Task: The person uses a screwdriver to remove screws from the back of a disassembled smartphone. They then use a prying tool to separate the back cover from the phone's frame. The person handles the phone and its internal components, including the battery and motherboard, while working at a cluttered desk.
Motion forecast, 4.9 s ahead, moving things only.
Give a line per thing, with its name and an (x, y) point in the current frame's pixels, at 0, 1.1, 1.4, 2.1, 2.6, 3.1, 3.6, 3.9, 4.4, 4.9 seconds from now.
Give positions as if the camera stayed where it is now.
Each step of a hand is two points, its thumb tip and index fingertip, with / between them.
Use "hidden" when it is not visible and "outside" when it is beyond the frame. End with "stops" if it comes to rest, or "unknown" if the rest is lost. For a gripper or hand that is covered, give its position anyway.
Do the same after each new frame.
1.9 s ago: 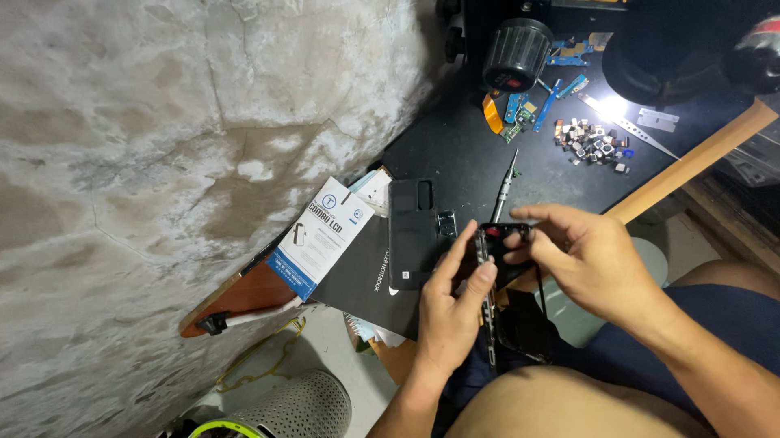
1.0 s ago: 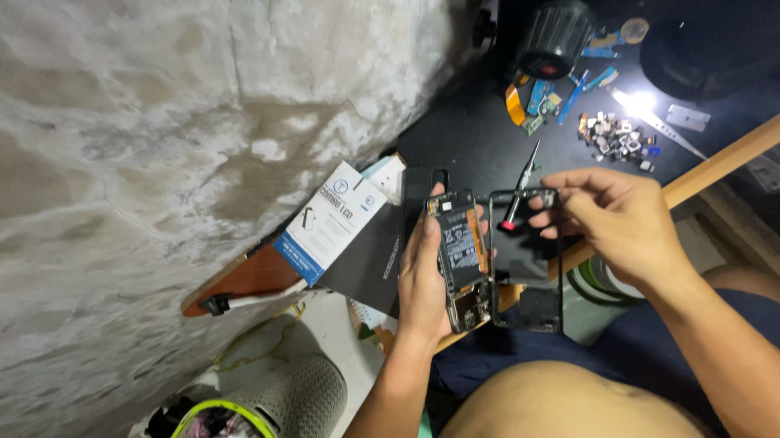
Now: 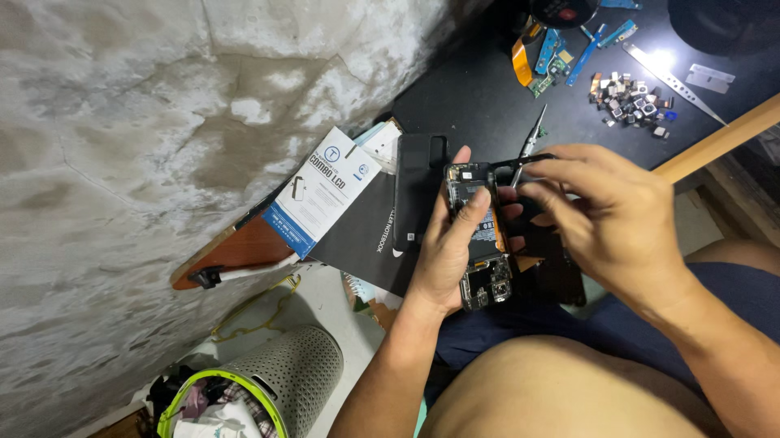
opened smartphone body: (477, 237) (472, 234) (460, 231) (439, 226) (466, 244) (504, 210) (499, 226) (499, 226) (514, 230) (515, 230)
black phone midframe: (540, 237) (517, 222) (526, 210) (481, 109) (489, 109) stops
left hand: (480, 195)/(466, 152) (473, 189)/(454, 150) (438, 188)/(428, 151) (370, 181)/(450, 165) (425, 165)/(504, 199) (470, 214)/(481, 190) (484, 228)/(468, 181) (487, 233)/(468, 179) (498, 235)/(480, 173) (499, 225)/(482, 173)
right hand: (530, 190)/(532, 165) (506, 245)/(518, 214) (528, 227)/(534, 192) (501, 94)/(497, 77) (496, 247)/(466, 192) (526, 224)/(549, 192) (507, 236)/(510, 191) (506, 240)/(512, 195) (518, 240)/(544, 198) (538, 230)/(546, 199)

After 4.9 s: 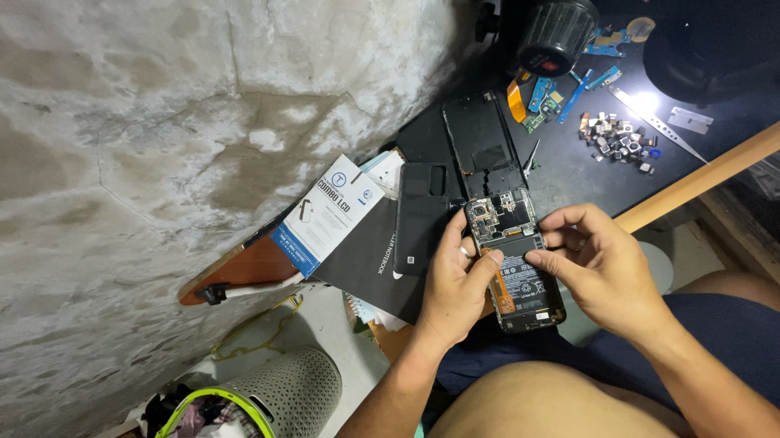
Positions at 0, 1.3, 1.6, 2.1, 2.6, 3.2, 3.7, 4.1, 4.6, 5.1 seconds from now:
opened smartphone body: (514, 259) (497, 246) (500, 293) (469, 167) (485, 144) (489, 145) (492, 147) (502, 135) stops
silver screwdriver with red cap: (529, 164) (529, 164) (529, 164) (529, 164) (531, 169) (573, 196) (535, 186) (550, 202) (563, 229) (622, 216)
left hand: (499, 254)/(482, 204) (488, 268)/(482, 235) (472, 272)/(485, 269) (454, 162)/(443, 138) (470, 145)/(460, 124) (471, 146)/(458, 124) (478, 150)/(458, 131) (487, 192)/(525, 165) (520, 231)/(511, 221) (510, 177)/(507, 171)
right hand: (537, 259)/(544, 230) (528, 289)/(520, 270) (553, 267)/(522, 253) (543, 204)/(549, 183) (499, 244)/(503, 214) (545, 252)/(545, 236) (545, 238)/(549, 219) (563, 247)/(565, 230) (560, 248)/(556, 223) (622, 232)/(614, 209)

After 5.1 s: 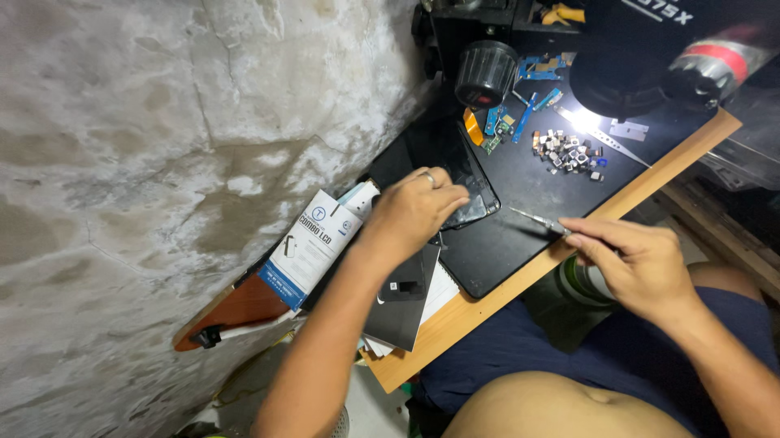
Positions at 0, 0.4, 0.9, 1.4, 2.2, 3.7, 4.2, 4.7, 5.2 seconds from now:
opened smartphone body: (451, 168) (451, 168) (451, 168) (443, 172) (448, 170) (382, 256) (389, 276) (472, 217) (412, 158)
silver screwdriver with red cap: (555, 227) (571, 245) (562, 207) (504, 189) (506, 186) (428, 246) (439, 261) (581, 254) (775, 383)
left hand: (466, 202)/(462, 197) (489, 202)/(490, 189) (438, 195)/(419, 167) (459, 228)/(428, 175) (463, 225)/(435, 186) (390, 287)/(370, 272) (403, 307)/(402, 302) (458, 232)/(460, 224) (376, 165)/(382, 146)
right hand: (578, 240)/(566, 220) (585, 261)/(574, 242) (552, 230)/(542, 209) (505, 209)/(502, 189) (502, 205)/(503, 192) (422, 266)/(418, 265) (430, 279)/(424, 263) (534, 247)/(529, 229) (694, 348)/(675, 317)

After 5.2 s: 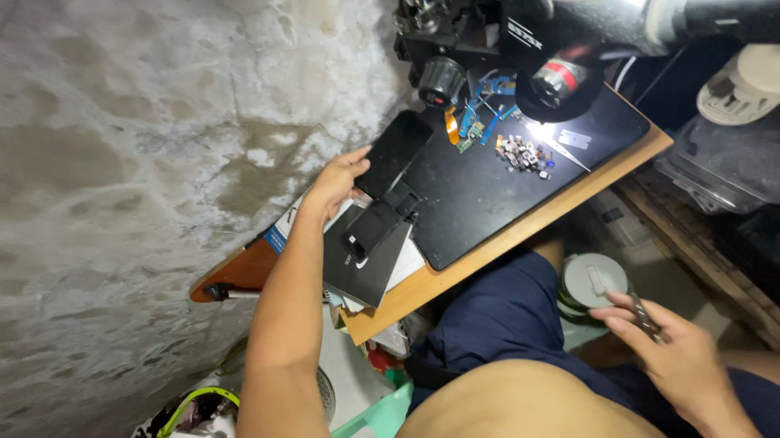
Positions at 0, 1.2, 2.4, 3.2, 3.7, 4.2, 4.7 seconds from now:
opened smartphone body: (394, 155) (426, 147) stops
silver screwdriver with red cap: (643, 319) hidden (619, 304) (495, 224) (446, 185) (406, 152) (373, 158)
dark phone back cover: (372, 229) (411, 218) (405, 147) (399, 136) (399, 136) (418, 150) (403, 144)
left hand: (366, 161)/(374, 147) (431, 239)/(407, 203) (416, 167)/(400, 132) (488, 237)/(489, 211) (452, 191)/(453, 202) (423, 174)/(405, 145) (388, 150)/(387, 147)
right hand: (617, 320)/(608, 298) (693, 399)/(706, 396) (603, 309)/(602, 295) (500, 226)/(501, 214) (652, 209)/(667, 191) (654, 226)/(670, 213) (653, 243)/(672, 230)

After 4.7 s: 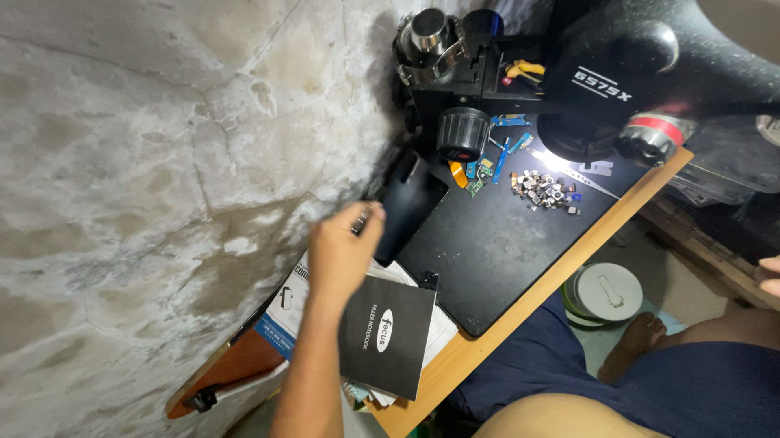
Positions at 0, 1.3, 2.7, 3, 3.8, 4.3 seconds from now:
silver screwdriver with red cap: (363, 221) (462, 322) (525, 387) (537, 389) (544, 403) (556, 404)
dark phone back cover: (397, 201) (405, 225) stops
clear labeled plastic bottle: hidden outside (576, 342) (606, 351) (648, 392) (667, 384)
left hand: (380, 211)/(377, 204) (479, 313)/(459, 328) (539, 298)/(575, 328) (568, 301)/(606, 335) (603, 336)/(611, 387) (606, 331)/(638, 355)
right hand: (694, 286)/(711, 269) (724, 333)/(745, 313) (607, 375)/(578, 300) (669, 372)/(629, 322) (449, 288)/(432, 269) (434, 278)/(415, 263)

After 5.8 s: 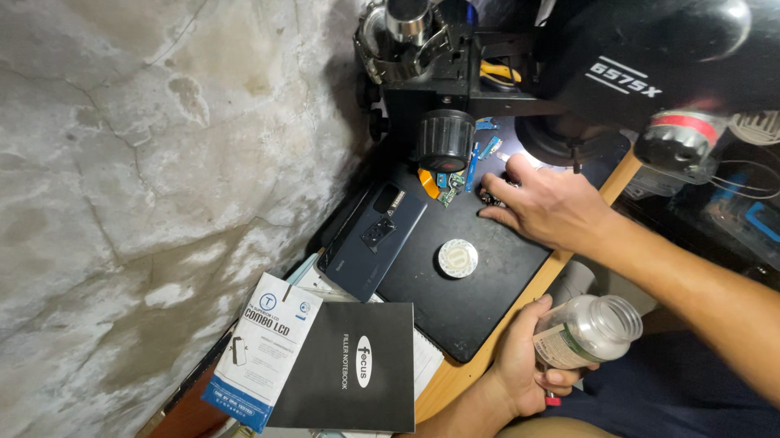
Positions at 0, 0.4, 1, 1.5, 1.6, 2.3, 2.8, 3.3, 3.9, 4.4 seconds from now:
handful of small camera modules: (502, 192) (522, 187) (547, 179) (590, 211) (609, 234) (637, 285) (640, 303) (642, 322) (603, 330) (580, 328)
left hand: (545, 296)/(595, 332) (543, 295)/(592, 327) (541, 294)/(593, 329) (541, 294)/(594, 333) (536, 290)/(593, 329) (535, 286)/(587, 317) (532, 287)/(585, 320) stops
right hand: (483, 216)/(492, 182) (486, 205)/(508, 192) (525, 173)/(533, 179) (586, 185)/(577, 197) (602, 205)/(588, 216) (616, 283)/(617, 279) (623, 288)/(616, 290) (614, 304)/(631, 295) (601, 311)/(625, 303) (606, 327)/(630, 304)

